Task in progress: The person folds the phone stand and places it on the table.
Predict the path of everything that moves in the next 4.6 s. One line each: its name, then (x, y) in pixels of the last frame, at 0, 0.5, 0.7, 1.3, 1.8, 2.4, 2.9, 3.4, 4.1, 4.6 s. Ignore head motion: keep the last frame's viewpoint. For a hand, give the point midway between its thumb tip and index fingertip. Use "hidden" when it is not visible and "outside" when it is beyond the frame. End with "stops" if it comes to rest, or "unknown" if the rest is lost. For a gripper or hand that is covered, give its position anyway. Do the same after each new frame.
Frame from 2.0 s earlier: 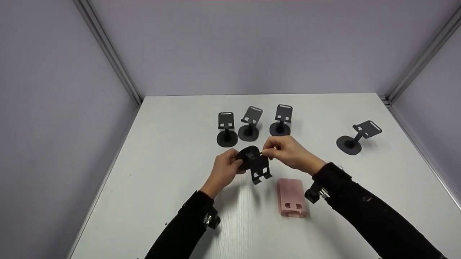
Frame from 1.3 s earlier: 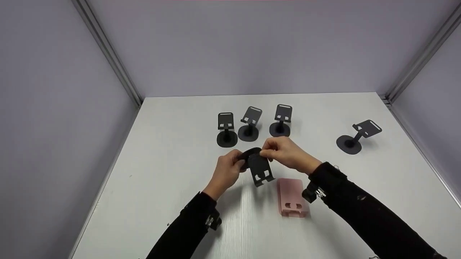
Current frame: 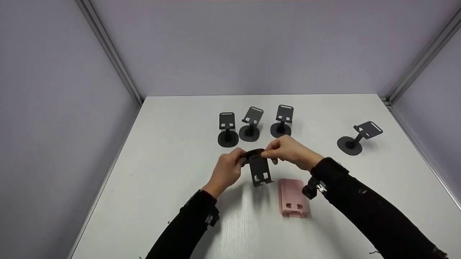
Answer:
black folding phone stand: (258, 166) (252, 162) stops
left hand: (245, 159) (239, 155) (238, 154) (236, 155) (238, 156) (238, 156) (239, 155) (241, 157) (244, 160) (244, 161)
right hand: (263, 158) (264, 168) (264, 172) (262, 174) (263, 177) (260, 178) (256, 175) stops

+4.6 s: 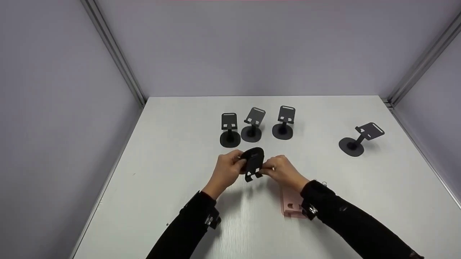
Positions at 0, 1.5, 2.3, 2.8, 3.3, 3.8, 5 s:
black folding phone stand: (252, 163) (251, 178) (251, 192) stops
left hand: (246, 161) (245, 172) (244, 186) (239, 187) (233, 176) (221, 149) (220, 124)
right hand: (258, 173) (272, 167) (294, 160) (304, 164) unknown

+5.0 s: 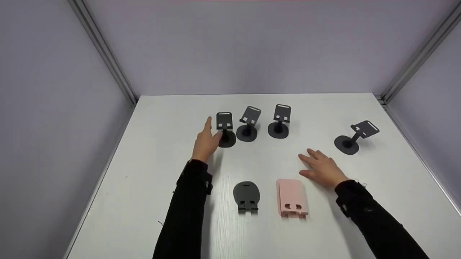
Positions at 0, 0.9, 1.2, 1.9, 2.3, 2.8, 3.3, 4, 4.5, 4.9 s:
black folding phone stand: (225, 129) (223, 138) (220, 146) (213, 156) (214, 155) (219, 155) (233, 157) (247, 159) (252, 162) (255, 162)
left hand: (214, 124) (218, 135) (214, 139) (205, 149) (206, 150) (210, 152) (226, 154) (241, 158) (244, 162) (247, 163)

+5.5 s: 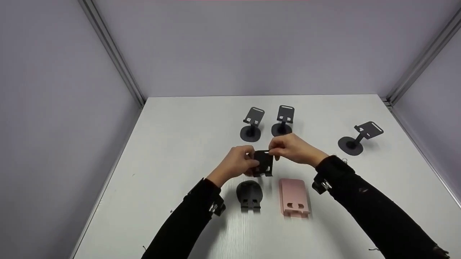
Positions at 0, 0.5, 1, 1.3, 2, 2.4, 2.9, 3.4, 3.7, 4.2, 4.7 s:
left hand: (255, 163) (250, 158) (250, 153) (249, 156) (243, 155) (243, 154) (245, 153) (247, 152) (248, 152) stops

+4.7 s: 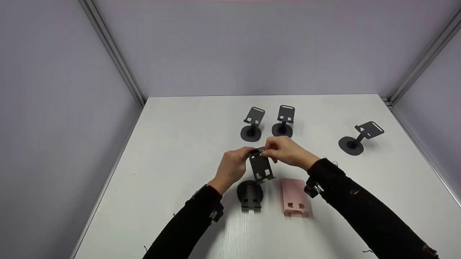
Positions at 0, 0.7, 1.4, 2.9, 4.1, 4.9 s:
black folding phone stand: (261, 163) (254, 159) (253, 159) (253, 159) (251, 159) (240, 156)
left hand: (252, 152) (245, 148) (243, 146) (249, 152) (247, 152) (235, 146)
right hand: (264, 155) (261, 161) (262, 169) (259, 169) (257, 169) (265, 162)

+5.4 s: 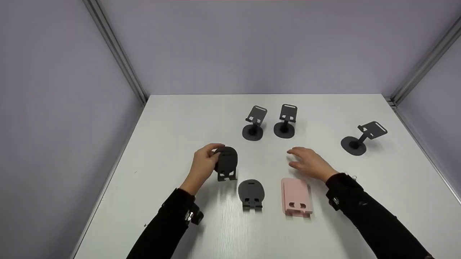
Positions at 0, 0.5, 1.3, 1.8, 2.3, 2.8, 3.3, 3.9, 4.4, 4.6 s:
black folding phone stand: (226, 162) (215, 173) (208, 184) (205, 187) stops
left hand: (221, 150) (211, 161) (198, 176) (196, 176) (188, 171) (181, 170) stops
right hand: (288, 158) (299, 161) (299, 161) unknown

